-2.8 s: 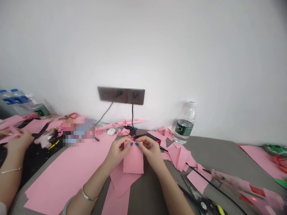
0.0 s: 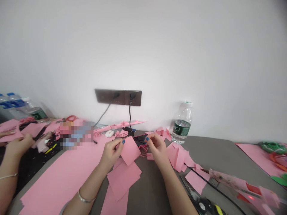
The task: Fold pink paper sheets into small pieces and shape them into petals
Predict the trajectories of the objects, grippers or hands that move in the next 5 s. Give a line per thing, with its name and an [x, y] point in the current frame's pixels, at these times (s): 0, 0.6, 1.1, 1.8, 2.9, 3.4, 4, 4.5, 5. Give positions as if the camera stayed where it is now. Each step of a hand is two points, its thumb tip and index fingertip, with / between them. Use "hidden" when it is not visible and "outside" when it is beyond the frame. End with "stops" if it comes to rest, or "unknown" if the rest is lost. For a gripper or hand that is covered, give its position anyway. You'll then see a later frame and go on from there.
folded pink paper sheet: [130, 150] [134, 148] [132, 154] [131, 166] [133, 178] [131, 173] [131, 154] [123, 160] [121, 158]
torn half of pink paper: hidden hidden hidden hidden hidden hidden hidden [153, 138] [129, 159]
left hand: [123, 141]/[121, 150] [122, 140]/[121, 150] [123, 141]/[132, 140] [130, 153]/[125, 157] [136, 166]/[123, 166] [134, 156]/[123, 162] [127, 143]/[120, 150] [129, 147]/[128, 151] [124, 142]/[128, 143]
right hand: [146, 140]/[146, 141] [137, 143]/[142, 149] [137, 147]/[141, 158] [140, 156]/[144, 163] [133, 161]/[141, 168] [132, 154]/[138, 163] [147, 138]/[149, 146] [162, 132]/[162, 143] [133, 148]/[141, 153]

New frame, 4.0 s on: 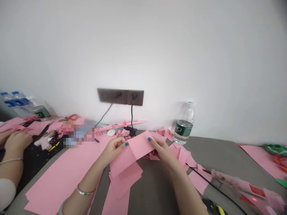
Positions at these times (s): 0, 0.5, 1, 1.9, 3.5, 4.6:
folded pink paper sheet: [132, 153] [124, 159] [122, 157] [124, 170] hidden hidden
torn half of pink paper: hidden [155, 137] [131, 158] [125, 169] hidden hidden
stack of small pink paper rectangles: [126, 180] [126, 180] [126, 180] [123, 180] [121, 178] [125, 170]
left hand: [128, 142]/[122, 149] [130, 146]/[130, 150] [126, 141]/[130, 142] [130, 149]/[120, 154] [124, 143]/[124, 150] unknown
right hand: [149, 137]/[151, 145] [163, 132]/[164, 143] [135, 147]/[142, 152] [139, 170]/[143, 172] [127, 181]/[129, 158] [133, 165]/[130, 157]

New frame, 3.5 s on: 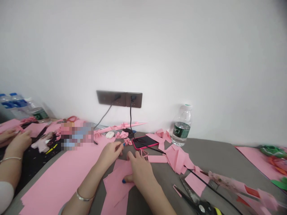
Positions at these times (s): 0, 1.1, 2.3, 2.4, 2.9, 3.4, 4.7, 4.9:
stack of small pink paper rectangles: [120, 181] [124, 172] stops
rectangular pink paper sheet: hidden hidden [128, 151] [133, 149] [133, 144] [135, 147] [128, 144] [129, 144]
right hand: [126, 184]/[128, 161] [132, 168]/[129, 159] [132, 144]/[135, 151] [136, 141]/[138, 148] [137, 141]/[137, 146] [140, 143]/[140, 146] [138, 141]/[140, 150] [139, 141]/[140, 148]

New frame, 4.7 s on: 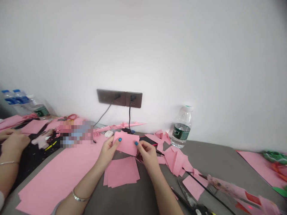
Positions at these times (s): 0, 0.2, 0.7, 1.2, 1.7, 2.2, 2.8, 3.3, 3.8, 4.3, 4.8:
rectangular pink paper sheet: [126, 143] [127, 144] [127, 144] [126, 141] [126, 143] [126, 144] [126, 144] [127, 145] [126, 144] [125, 144] [134, 145]
left hand: [122, 138]/[123, 141] [122, 138]/[125, 136] [126, 142]/[126, 138] [125, 141]/[126, 138] [127, 142]/[126, 138] [127, 142]/[126, 138] [126, 142]/[127, 140] [121, 137]/[127, 142] [116, 136]/[116, 143] [115, 135]/[115, 142] [125, 143]/[123, 151]
right hand: [136, 141]/[138, 150] [137, 141]/[138, 148] [136, 142]/[136, 146] [135, 142]/[136, 150] [135, 143]/[135, 148] [135, 143]/[135, 148] [135, 144]/[135, 148] [137, 143]/[138, 150] [134, 144]/[140, 152] [133, 146]/[136, 153] [145, 138]/[144, 141]

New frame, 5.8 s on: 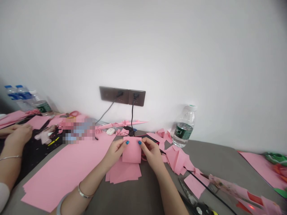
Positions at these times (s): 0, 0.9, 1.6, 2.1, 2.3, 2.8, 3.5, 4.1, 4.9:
rectangular pink paper sheet: [132, 150] [132, 149] [132, 153] [132, 160] [133, 151] [134, 152] [129, 147] [128, 147] [129, 143]
left hand: [128, 140]/[121, 148] [128, 141]/[122, 149] [128, 141]/[121, 150] [131, 146]/[126, 156] [134, 150]/[131, 153] [133, 150]/[128, 153] [121, 135]/[121, 141] [119, 135]/[114, 144] [116, 133]/[117, 143]

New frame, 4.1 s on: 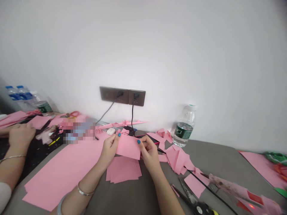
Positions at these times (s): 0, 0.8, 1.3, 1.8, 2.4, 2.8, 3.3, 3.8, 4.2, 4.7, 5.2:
rectangular pink paper sheet: [129, 147] [129, 143] [131, 141] [137, 146] [130, 143] [132, 144] [137, 156] [135, 158] [134, 161] [132, 147] [129, 152]
left hand: [120, 135]/[114, 144] [116, 133]/[118, 143] [124, 139]/[126, 131] [128, 143]/[127, 133] [128, 139]/[129, 136] [128, 140]/[130, 142] [127, 142]/[129, 140] [131, 145]/[130, 148] [130, 146]/[129, 151] [124, 136]/[122, 143] [122, 137]/[129, 137]
right hand: [139, 140]/[140, 146] [138, 141]/[143, 148] [138, 141]/[143, 151] [146, 136]/[142, 142] [147, 136]/[143, 131] [139, 141]/[138, 142] [144, 144]/[139, 145] [135, 143]/[135, 145] [137, 143]/[136, 145] [135, 142]/[139, 147] [136, 145]/[135, 155]

